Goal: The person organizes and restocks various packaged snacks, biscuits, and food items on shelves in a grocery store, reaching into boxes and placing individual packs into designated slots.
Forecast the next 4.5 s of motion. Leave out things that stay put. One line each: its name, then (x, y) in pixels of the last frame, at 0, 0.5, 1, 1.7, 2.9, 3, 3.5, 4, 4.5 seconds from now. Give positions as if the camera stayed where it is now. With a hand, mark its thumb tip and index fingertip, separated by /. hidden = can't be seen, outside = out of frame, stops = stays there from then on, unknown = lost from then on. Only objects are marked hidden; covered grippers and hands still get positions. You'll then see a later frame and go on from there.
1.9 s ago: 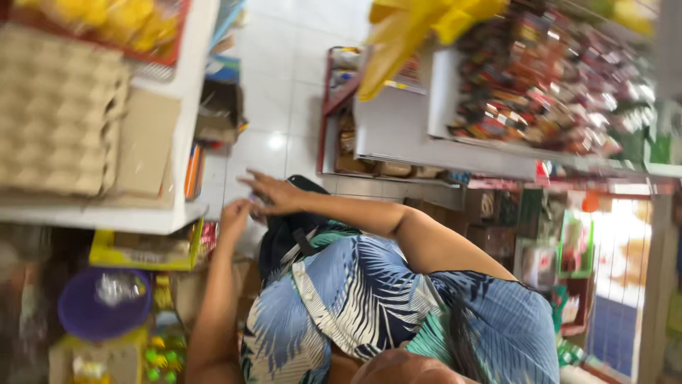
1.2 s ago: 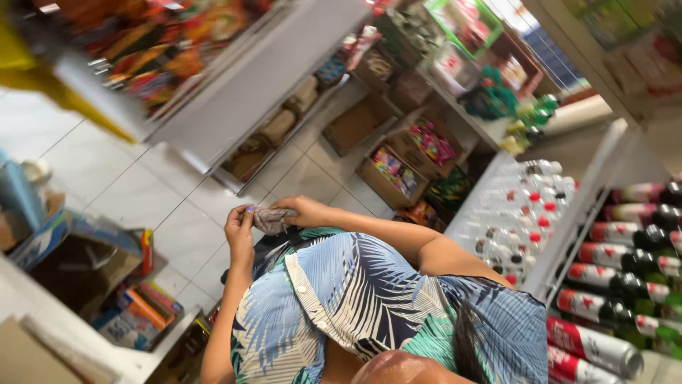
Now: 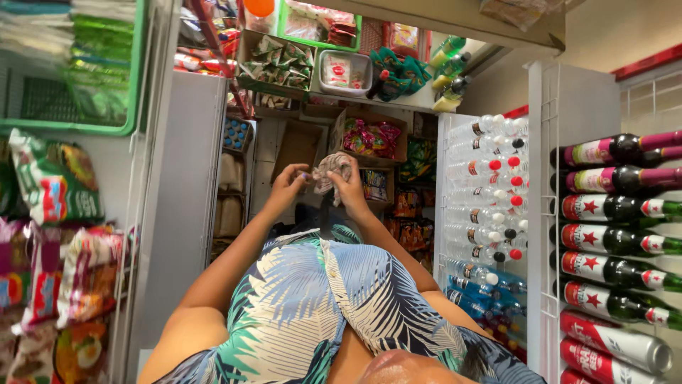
gray-brown wiping cloth: (330, 171) (387, 75) outside outside outside outside outside outside outside
blue Oreo pack: hidden outside outside outside (265, 26) stops
left hand: (305, 176)/(307, 167) (298, 111)/(299, 102) (306, 6)/outside outside (271, 2)/outside (271, 5)/outside (269, 9)/outside (261, 2)/outside (261, 5)/outside
right hand: (331, 173)/(338, 159) (380, 80)/(394, 65) outside outside outside outside outside outside outside

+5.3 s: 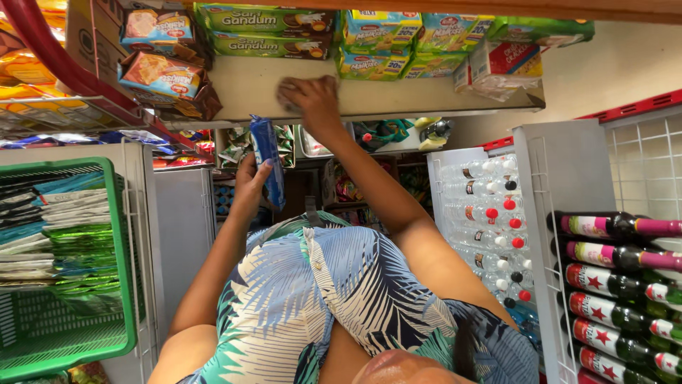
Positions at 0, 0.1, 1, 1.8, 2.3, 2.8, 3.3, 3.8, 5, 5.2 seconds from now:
gray-brown wiping cloth: (291, 94) (318, 102) (343, 171) (215, 65) (276, 114) (219, 88) (237, 93) hidden hidden (330, 136)
blue Oreo pack: (267, 161) (263, 158) (301, 55) (287, 59) stops
brown and blue Malkist cracker packs: (168, 83) (168, 83) (168, 83) (162, 63) (227, 140) (220, 170) (218, 173) (222, 169) (253, 174) (255, 172)
brown and blue Malkist cracker packs: (162, 31) (162, 31) (162, 31) (162, 31) (162, 31) (162, 31) (162, 31) (167, 36) (284, 131) (308, 112)
left hand: (266, 160)/(269, 155) (268, 158)/(268, 152) (304, 64)/(307, 36) (202, 103)/(175, 78) (239, 154)/(215, 123) (231, 182)/(203, 158) (234, 187)/(207, 161) (237, 183)/(209, 157) (255, 182)/(242, 143) (255, 179)/(241, 143)
right hand: (299, 105)/(279, 89) (325, 111)/(309, 100) (355, 172)/(339, 161) (200, 97)/(211, 44) (272, 144)/(268, 101) (219, 92)/(213, 78) (246, 102)/(235, 101) (202, 57)/(194, 18) (308, 155)/(309, 120) (326, 137)/(335, 102)

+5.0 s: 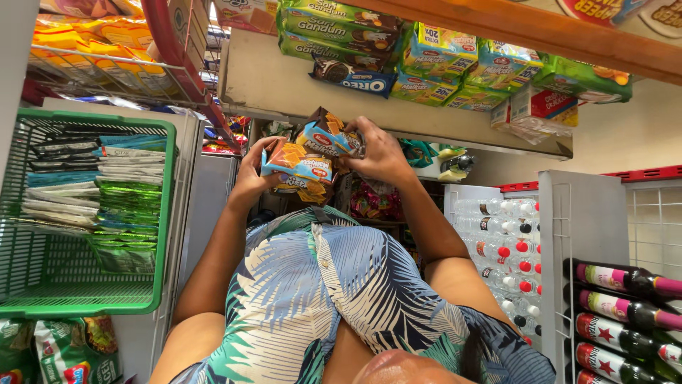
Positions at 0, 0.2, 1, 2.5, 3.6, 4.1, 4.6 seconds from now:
gray-brown wiping cloth: hidden (367, 149) hidden (396, 121) (254, 48) (311, 127) (344, 190)
brown and blue Malkist cracker packs: (298, 171) (299, 169) (308, 182) (305, 183) (290, 189) (284, 185) (271, 91)
brown and blue Malkist cracker packs: (330, 137) (356, 123) (412, 121) (375, 98) stops
left hand: (288, 178)/(283, 139) (288, 175)/(281, 139) (294, 185)/(289, 154) (295, 186)/(287, 156) (281, 195)/(269, 165) (274, 189)/(262, 160) (259, 97)/(232, 62)
right hand: (343, 162)/(351, 130) (363, 149)/(379, 118) (413, 143)/(432, 116) (388, 126)/(406, 90) (252, 76)/(238, 44) (322, 144)/(306, 130) (360, 189)/(338, 174)

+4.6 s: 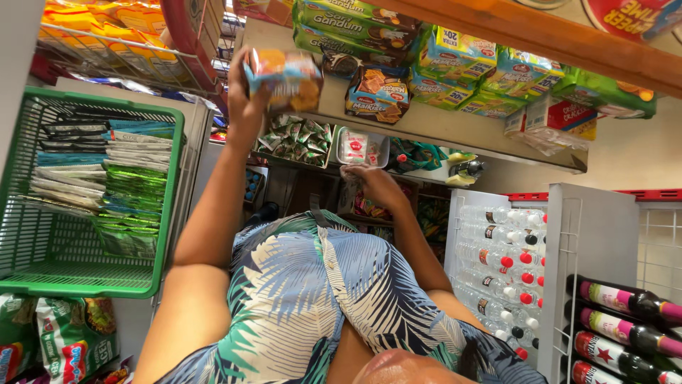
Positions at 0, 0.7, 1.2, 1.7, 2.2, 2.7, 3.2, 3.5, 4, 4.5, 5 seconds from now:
gray-brown wiping cloth: (351, 186) (349, 187) (348, 184) (352, 186) (353, 185) (354, 185) (352, 160) (383, 98) (491, 134) stops
brown and blue Malkist cracker packs: (283, 80) (263, 40) (271, 28) (272, 32) (259, 23) stops
brown and blue Malkist cracker packs: (378, 95) (378, 95) (378, 95) (378, 95) (386, 93) (333, 74) (282, 72) (269, 73) (280, 70) stops
green Malkist cracker packs: (456, 57) (456, 57) (456, 57) (456, 57) (456, 57) (456, 57) (456, 57) (456, 57) (456, 57) (456, 57) (493, 77)
left hand: (272, 86)/(248, 49) (243, 37)/(230, 16) (262, 48)/(222, 11) (267, 51)/(268, 18) (373, 112)/(379, 60) (321, 103)/(327, 58) (267, 88)/(267, 60) (294, 110)/(288, 84) (329, 130)/(326, 107) (335, 130)/(326, 101) (444, 94)/(454, 52)
right hand: (367, 185)/(345, 169) (362, 195)/(345, 177) (361, 195)/(344, 175) (365, 194)/(349, 174) (364, 191)/(351, 172) (365, 186)/(358, 169) (364, 170)/(355, 148) (383, 122)/(383, 99) (477, 151)/(489, 131) stops

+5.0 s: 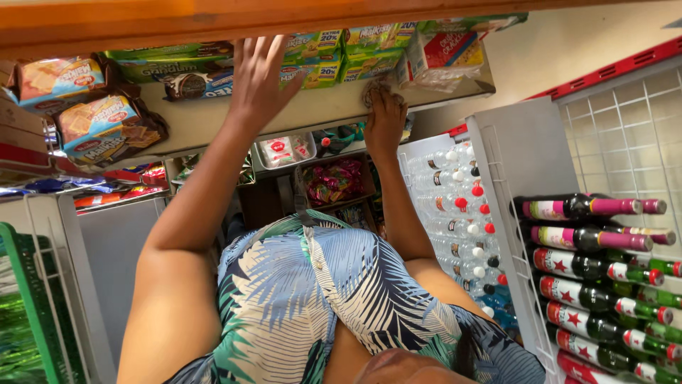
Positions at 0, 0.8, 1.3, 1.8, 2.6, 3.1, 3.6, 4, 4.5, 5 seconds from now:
gray-brown wiping cloth: (376, 95) (323, 108) (266, 127) (276, 137) (326, 91) (341, 124) (366, 186) (343, 195) (317, 101) (288, 60)
green Malkist cracker packs: (311, 46) (250, 134) (240, 185) (241, 187) (244, 192) (225, 150) (214, 102) (194, 105) stops
green Malkist cracker packs: (312, 75) (312, 75) (312, 75) (312, 75) (285, 62) (302, 75) (329, 148) (298, 167) (262, 190) (262, 195)
left hand: (303, 74)/(287, 29) (250, 162)/(221, 119) (243, 203)/(217, 173) (242, 202)/(218, 174) (246, 208)/(222, 180) (231, 173)/(198, 140) (213, 125)/(190, 86) (271, 177)/(242, 128) (251, 203)/(232, 178) (251, 207)/(233, 184)
right hand: (374, 111)/(374, 92) (338, 133)/(321, 118) (289, 143)/(270, 138) (296, 129)/(281, 127) (302, 76)/(311, 45) (319, 97)/(329, 58) (343, 164)/(348, 126) (318, 186)/(314, 139) (299, 102)/(309, 82) (288, 80)/(280, 53)

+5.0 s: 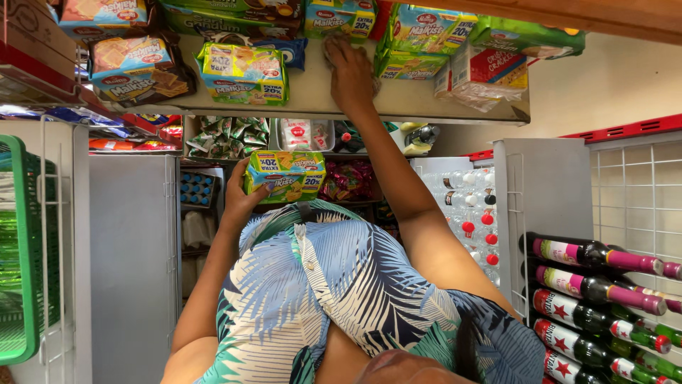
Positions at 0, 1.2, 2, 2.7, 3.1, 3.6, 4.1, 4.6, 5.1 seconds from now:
gray-brown wiping cloth: (339, 49) (339, 173) (372, 105) (358, 99) (294, 116) (355, 148) (372, 129) (358, 135) (322, 166)
green Malkist cracker packs: (243, 73) (243, 73) (243, 73) (243, 73) (241, 70) (318, 98) (351, 88) (348, 85) (342, 87)
green Malkist cracker packs: (286, 176) (299, 172) (336, 59) (338, 47) (344, 45) stops
left hand: (272, 185)/(259, 159) (290, 184)/(273, 152) (278, 172)/(274, 155) (279, 171)/(279, 159) (277, 174)/(277, 162) (272, 176)/(272, 165) (298, 154)/(295, 135) (336, 148)/(333, 110) (288, 154)/(288, 154)
right hand: (335, 69)/(333, 41) (323, 179)/(327, 148) (347, 86)/(347, 27) (342, 60)/(335, 25) (263, 100)/(264, 36) (336, 123)/(342, 73) (363, 106)/(385, 73) (357, 103)/(388, 76) (315, 141)/(321, 116)

